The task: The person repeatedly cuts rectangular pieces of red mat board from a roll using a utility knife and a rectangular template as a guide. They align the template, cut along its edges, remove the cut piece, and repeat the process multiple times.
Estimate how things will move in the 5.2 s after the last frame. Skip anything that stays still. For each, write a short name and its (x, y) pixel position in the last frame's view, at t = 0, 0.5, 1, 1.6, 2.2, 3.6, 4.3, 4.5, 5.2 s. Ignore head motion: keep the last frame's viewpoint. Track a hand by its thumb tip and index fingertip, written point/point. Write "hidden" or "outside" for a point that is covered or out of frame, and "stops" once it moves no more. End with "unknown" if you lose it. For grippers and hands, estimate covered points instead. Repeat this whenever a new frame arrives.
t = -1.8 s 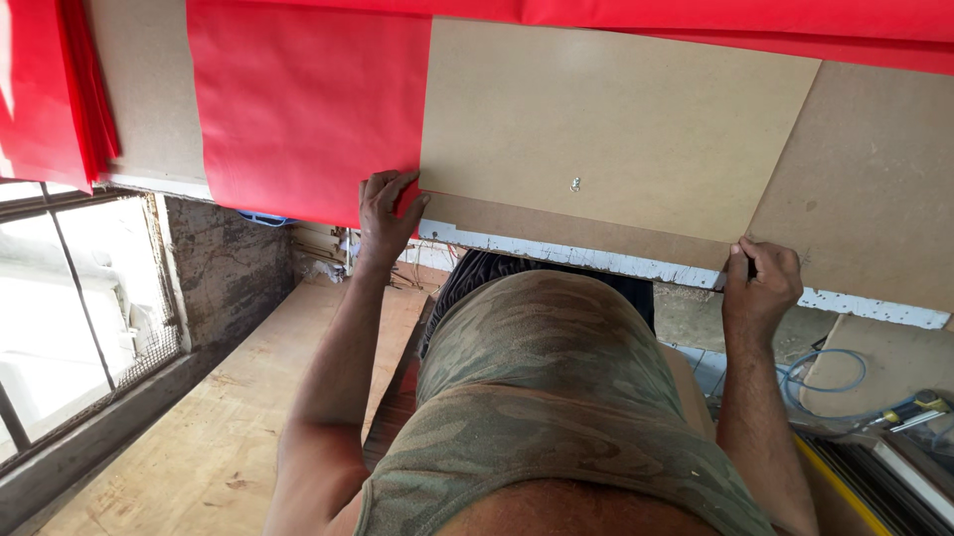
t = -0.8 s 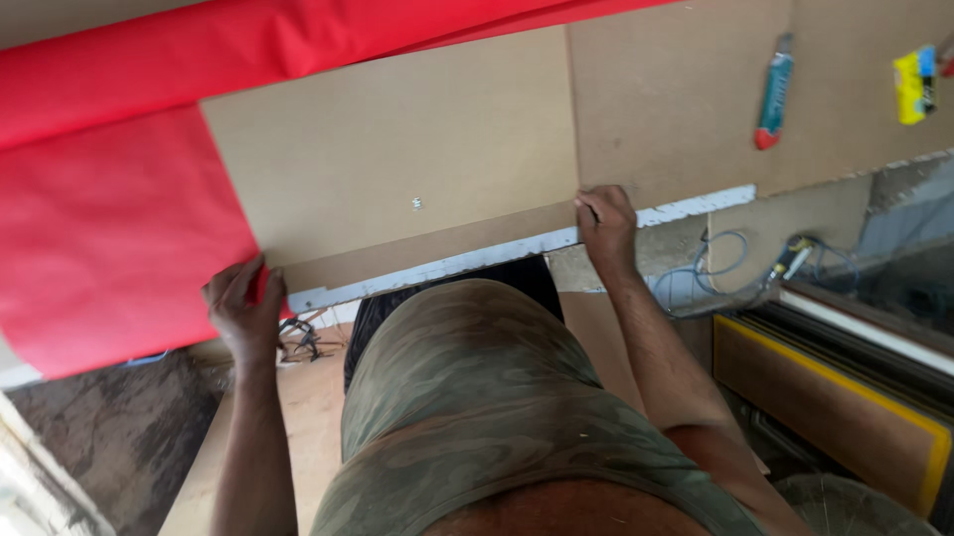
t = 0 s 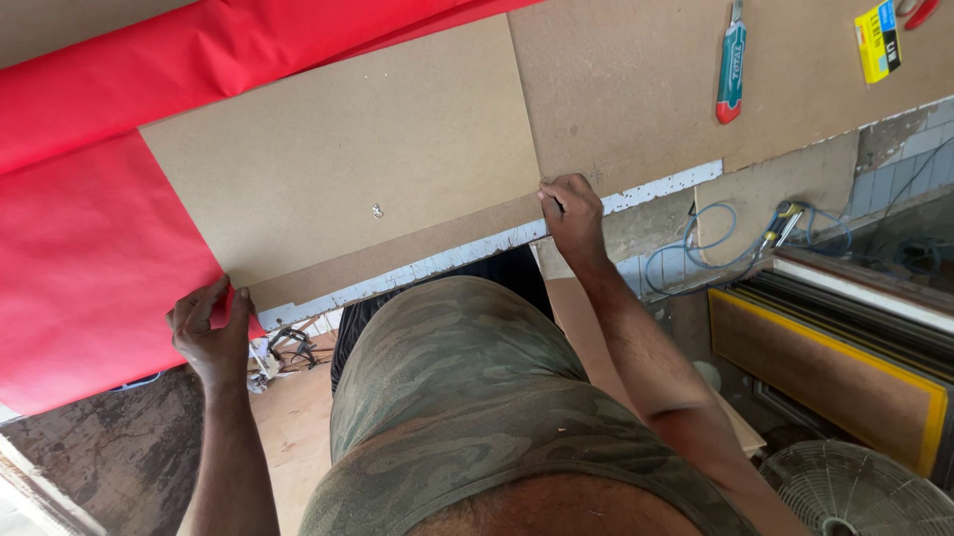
tan rectangular template board: (355, 152) (345, 155) (350, 168) (348, 181) (342, 175) (376, 164) (357, 167) (341, 166) (366, 156)
teal and red utility knife: (730, 67) (740, 41) (309, 73) (147, 49) (169, 92) (500, 16) (560, 13) (588, 64) (348, 250)
left hand: (242, 294)/(223, 281) (313, 190)/(237, 170) (321, 183)/(220, 149) (307, 193)/(252, 160) (314, 194)/(263, 165) (347, 196)/(300, 206) (336, 188)/(216, 155) (332, 193)/(251, 133) (260, 165)/(285, 123)
right hand: (543, 191)/(546, 183) (728, 56)/(749, 34) (318, 84)/(327, 75) (159, 76)/(149, 56) (168, 107)/(139, 102) (487, 23)/(461, 19) (546, 29)/outside (568, 82)/(562, 44) (323, 263)/(328, 232)

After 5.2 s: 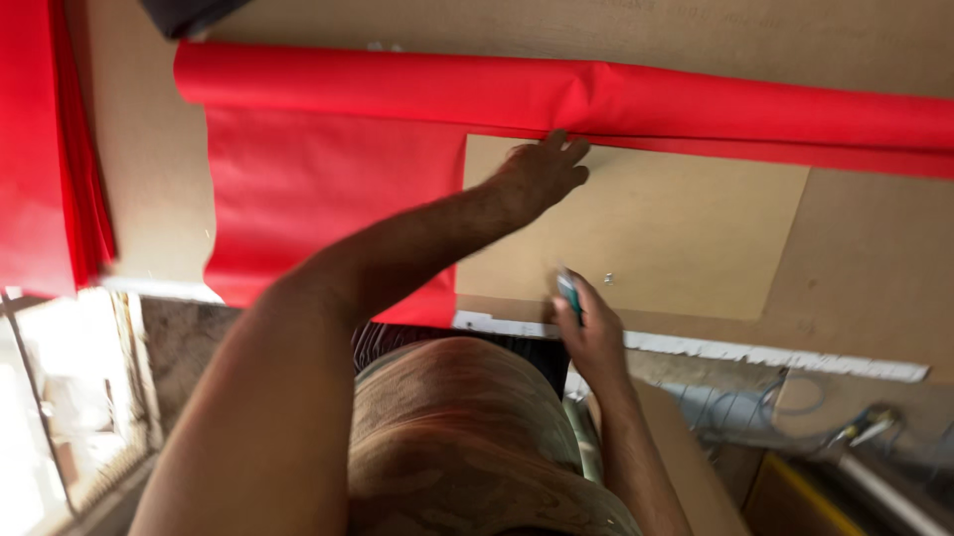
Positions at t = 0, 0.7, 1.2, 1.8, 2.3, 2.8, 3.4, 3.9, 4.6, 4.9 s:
tan rectangular template board: (626, 226) (637, 233) (640, 233) (628, 246) (627, 247) (614, 227) (602, 219) (584, 211) (577, 215) (613, 216)
teal and red utility knife: (571, 296) (475, 176) (470, 192) (454, 301) (451, 343) (518, 347) (898, 305) stops
rectangular red sheet piece: hidden hidden hidden hidden hidden hidden hidden hidden (884, 302) (935, 344)
left hand: (529, 191)/(570, 168) (520, 214)/(588, 169) (516, 200)/(576, 182) (525, 208)/(589, 169) (520, 201)/(575, 180) (543, 188)/(557, 169) (525, 247)/(527, 235) (496, 232)/(484, 196) (495, 229)/(479, 196) (574, 225)/(562, 194)
right hand: (560, 302)/(569, 275) (461, 185)/(486, 157) (462, 188)/(479, 164) (450, 301)/(470, 278) (450, 337)/(467, 313) (507, 346)/(528, 320) outside (720, 276)/(775, 270) outside/(949, 291) (938, 402)/(933, 342)

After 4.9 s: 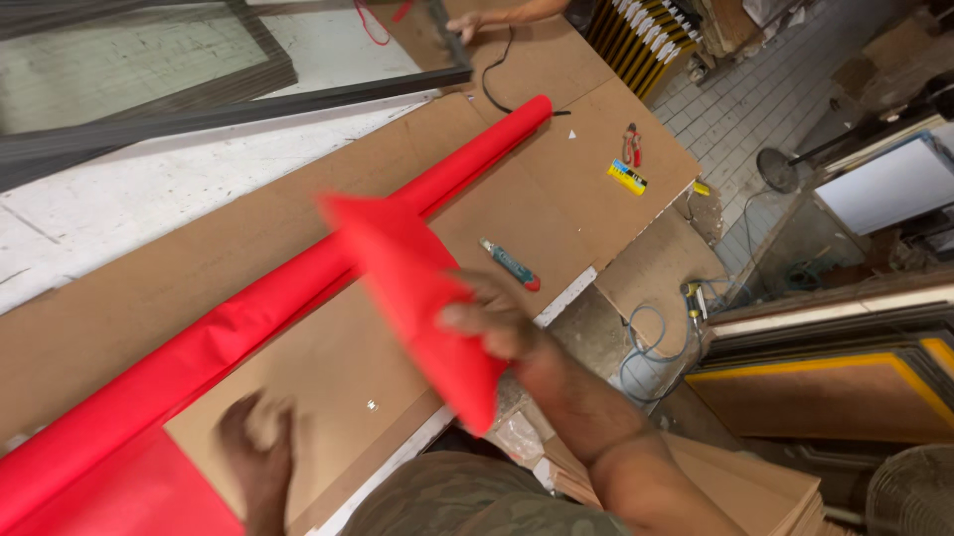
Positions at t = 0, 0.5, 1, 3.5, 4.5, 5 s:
roll of red sheet material: (268, 305) (268, 305) (268, 305) (268, 305) (254, 321) (251, 315)
rectangular red sheet piece: (417, 298) outside outside hidden hidden hidden
left hand: (294, 408)/(268, 398) (247, 419)/(268, 395) outside (186, 408)/(166, 398) (293, 341)/(258, 365) (106, 376)/(87, 392)
right hand: (451, 319)/(422, 296) outside outside (542, 154)/(575, 84) (476, 157)/(479, 170) (469, 160)/(468, 162)

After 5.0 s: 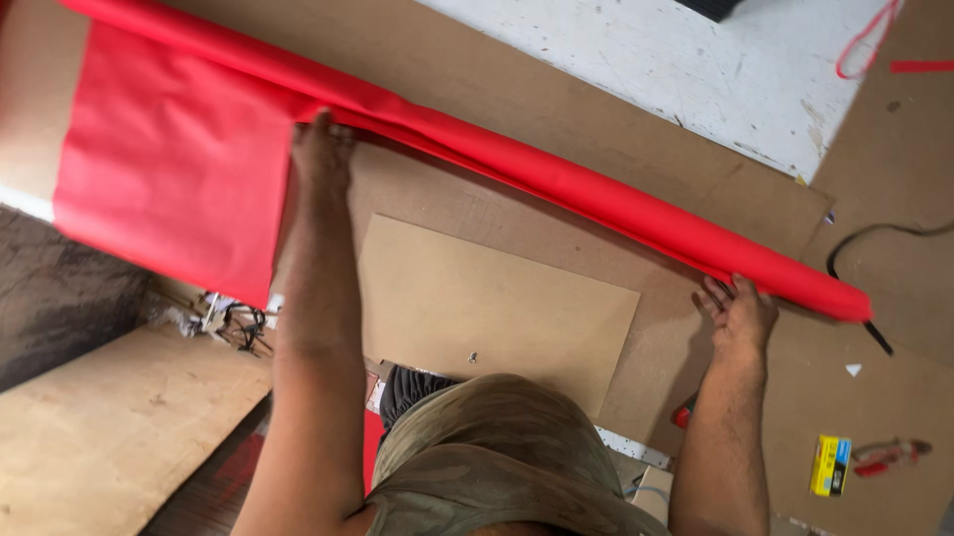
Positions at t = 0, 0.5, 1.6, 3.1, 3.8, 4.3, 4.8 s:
tan rectangular template board: (489, 316) (489, 316) (409, 361) (536, 299) (611, 288) (625, 289) (595, 300)
roll of red sheet material: (462, 140) (439, 77) (478, 134) stops
left hand: (326, 87)/(311, 82) (205, 141)/(146, 115) (287, 325)/(295, 342) (421, 310)/(417, 252) (481, 322)/(478, 249) (496, 325)/(480, 246) (459, 323)/(431, 247)
right hand: (740, 270)/(738, 268) (625, 329)/(621, 331) (525, 437)/(538, 425) (643, 379)/(671, 367) (684, 385)/(723, 368) (708, 390)/(730, 375) (670, 411)/(692, 399)

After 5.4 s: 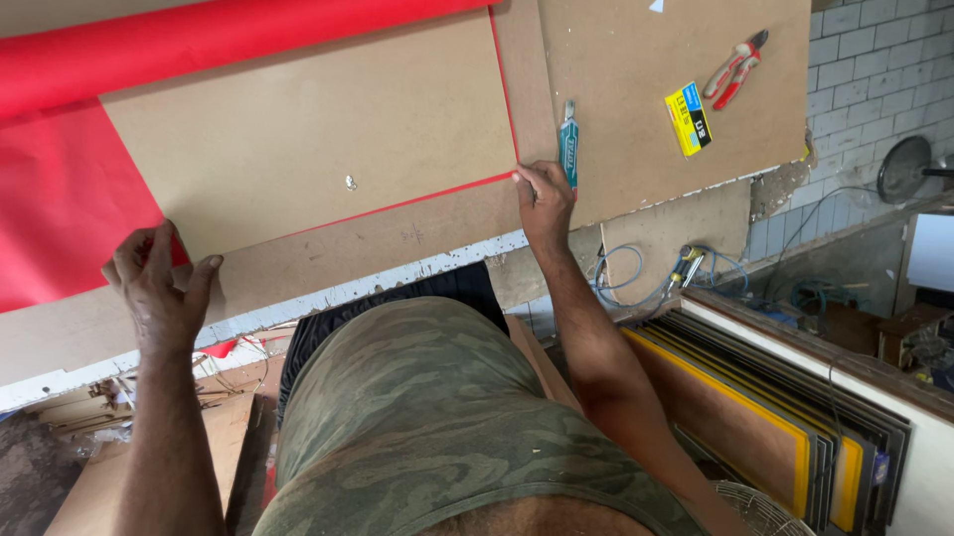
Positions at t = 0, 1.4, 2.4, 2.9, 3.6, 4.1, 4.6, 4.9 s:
tan rectangular template board: (320, 127) (338, 135) (362, 134) (354, 139) (345, 145) (317, 150) (308, 138) (321, 141)
teal and red utility knife: (568, 149) (568, 149) (568, 149) (570, 150) (402, 112) (277, 34) (227, 51) (228, 56)
left hand: (220, 267)/(171, 237) (195, 263)/(161, 232) unknown
right hand: (517, 177)/(519, 166) (513, 180)/(515, 172) (534, 184)/(536, 185) (539, 185)/(555, 168) (394, 102)/(379, 83) (214, 41)/(198, 24) (177, 60)/(140, 47) (178, 61)/(135, 57)

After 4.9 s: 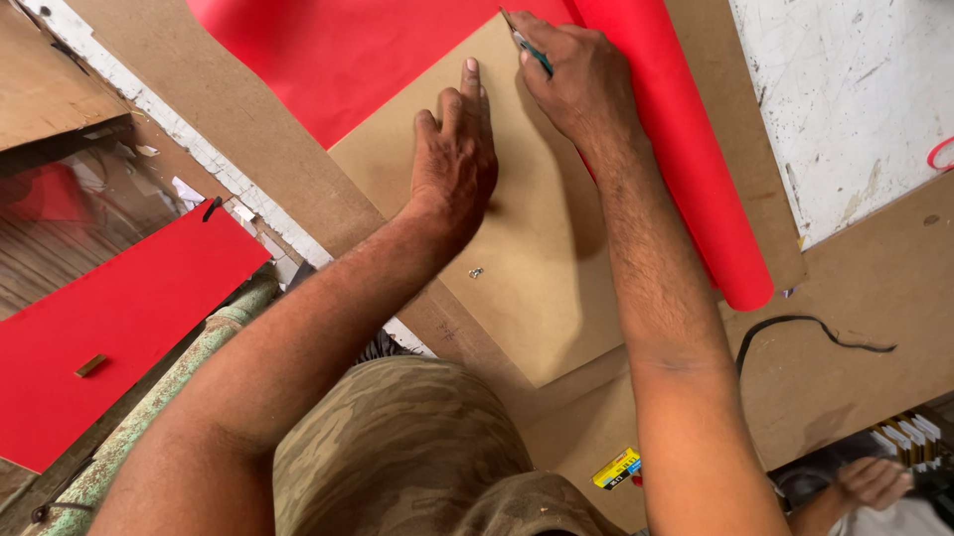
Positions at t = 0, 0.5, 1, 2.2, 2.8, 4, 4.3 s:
tan rectangular template board: (499, 208) (490, 200) (480, 212) (513, 218) (534, 231) (528, 232) (532, 241)
teal and red utility knife: (535, 54) (568, 163) (625, 292) outside (401, 291) (445, 94) hidden
left hand: (449, 162)/(468, 99) (450, 172)/(460, 82) (436, 204)/(447, 76) (467, 203)/(526, 146) (488, 153)/(530, 150) (438, 144)/(528, 173) (454, 162)/(535, 177)
right hand: (529, 55)/(517, 8) (578, 162)/(570, 129) (642, 291)/(642, 261) outside (411, 289)/(414, 267) (449, 62)/(492, 60) (364, 108)/(397, 120)

